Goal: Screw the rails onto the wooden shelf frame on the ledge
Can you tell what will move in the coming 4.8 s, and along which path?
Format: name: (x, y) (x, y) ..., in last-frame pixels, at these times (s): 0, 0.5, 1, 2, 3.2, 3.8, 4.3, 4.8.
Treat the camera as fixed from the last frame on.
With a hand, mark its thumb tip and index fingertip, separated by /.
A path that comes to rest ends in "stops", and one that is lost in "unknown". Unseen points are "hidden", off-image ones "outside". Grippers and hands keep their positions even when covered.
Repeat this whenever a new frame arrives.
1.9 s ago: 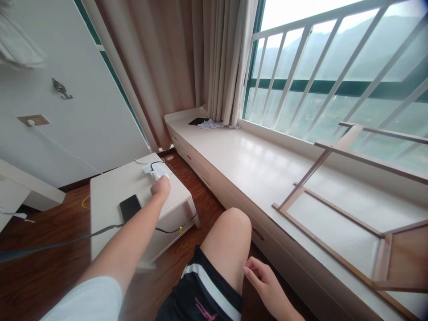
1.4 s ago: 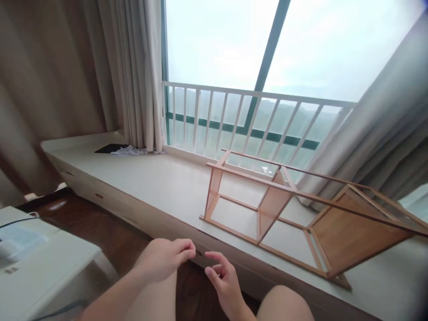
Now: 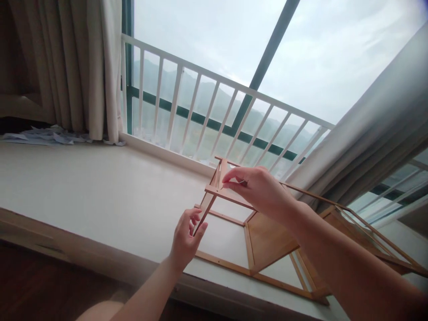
small metal hex key: (231, 185) (223, 185) (225, 186) (231, 187) (229, 194) (229, 192) (231, 189) (231, 193)
left hand: (203, 224)/(200, 215) (204, 221)/(203, 215) (205, 221)/(204, 216) (212, 229)/(211, 219) (212, 230)/(208, 225) stops
right hand: (226, 185)/(225, 187) (217, 189)/(218, 192) (219, 192)/(219, 186) (234, 186)/(239, 187) (230, 185)/(237, 190) (235, 184)/(225, 187) (234, 184)/(229, 185) (232, 187)/(237, 197)

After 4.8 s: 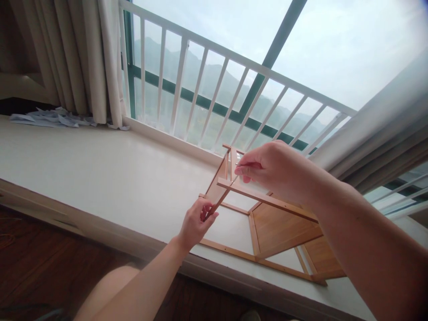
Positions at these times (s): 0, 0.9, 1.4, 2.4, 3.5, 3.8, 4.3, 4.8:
small metal hex key: (236, 177) (237, 175) (253, 167) (235, 181) (236, 177) stops
right hand: (238, 171)/(243, 181) (244, 176)/(227, 170) (242, 166)/(251, 182) (260, 170)/(235, 179) (248, 170)/(239, 177) (245, 171)/(231, 173) (243, 172)/(227, 168) (245, 174)/(236, 177)

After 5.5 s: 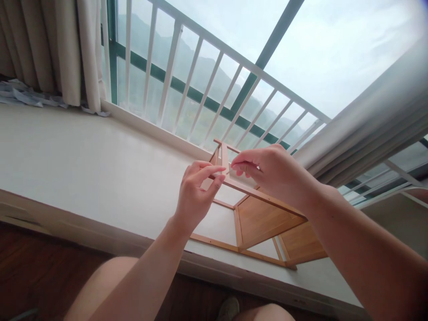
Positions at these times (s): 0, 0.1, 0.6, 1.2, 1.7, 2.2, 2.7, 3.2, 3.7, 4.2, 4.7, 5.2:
small metal hex key: (242, 163) (245, 161) (261, 287) outside outside hidden hidden hidden outside outside (238, 273) (256, 197)
left hand: (222, 177)/(225, 172) (223, 177)/(226, 171) (214, 176)/(215, 167) (155, 218)/(160, 218) (64, 235)/(93, 236) (36, 251)/(74, 242) (48, 234)/(73, 239) (38, 242)/(78, 235) (31, 243)/(77, 231) (212, 290)/(207, 298) (259, 283)/(251, 298) (232, 203)/(233, 204)
right hand: (242, 164)/(235, 173) (245, 162)/(240, 169) (271, 296)/(272, 300) (270, 317)/(259, 305) outside unknown

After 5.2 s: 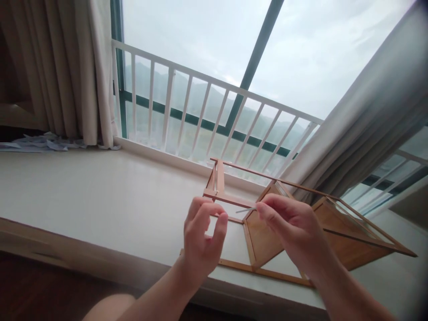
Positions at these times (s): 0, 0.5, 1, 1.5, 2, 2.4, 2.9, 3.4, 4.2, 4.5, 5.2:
small metal hex key: (245, 210) (220, 187) (221, 185) (220, 185) (222, 175) (222, 185) stops
left hand: (224, 218)/(225, 219) (214, 194)/(217, 193) (216, 193)/(218, 194) (215, 193)/(220, 194) (216, 193)/(219, 196) (216, 194)/(218, 192) (215, 195)/(218, 192) (212, 197)/(218, 194) (212, 196)/(219, 193) (215, 192)/(219, 194) (215, 192)/(219, 193)
right hand: (256, 206)/(261, 224) (227, 180)/(236, 191) (224, 178)/(233, 189) (224, 179)/(224, 186) (227, 171)/(233, 177) (228, 177)/(240, 188) (226, 181)/(237, 189) (224, 183)/(239, 189) (224, 180)/(231, 188) (221, 179)/(225, 186) (225, 182)/(239, 190)

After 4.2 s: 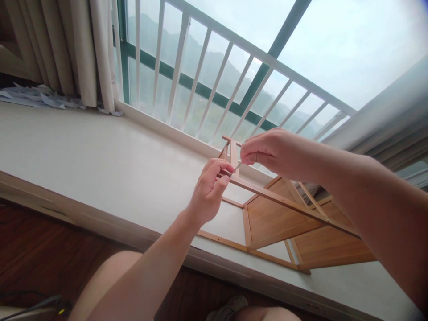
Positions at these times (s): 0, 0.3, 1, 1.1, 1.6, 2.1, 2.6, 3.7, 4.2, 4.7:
right hand: (245, 159)/(251, 170) (243, 158)/(244, 168) (246, 162)/(263, 173) (246, 162)/(263, 173) (239, 162)/(257, 169) (241, 158)/(245, 167) (245, 158)/(247, 167) (247, 162)/(262, 172) (242, 163)/(259, 167) (241, 160)/(244, 169)

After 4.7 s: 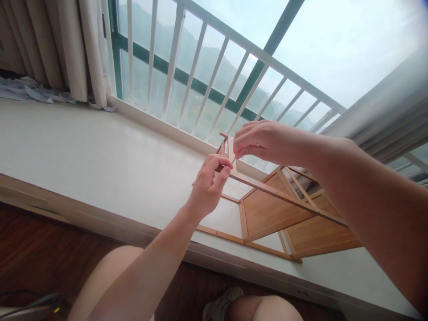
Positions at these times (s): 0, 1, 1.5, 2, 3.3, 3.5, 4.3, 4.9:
right hand: (237, 154)/(240, 163) (243, 158)/(262, 168) (241, 157)/(259, 163) (240, 156)/(254, 158) (240, 157)/(260, 167) (241, 158)/(261, 166) (238, 160)/(249, 166) (246, 159)/(241, 148)

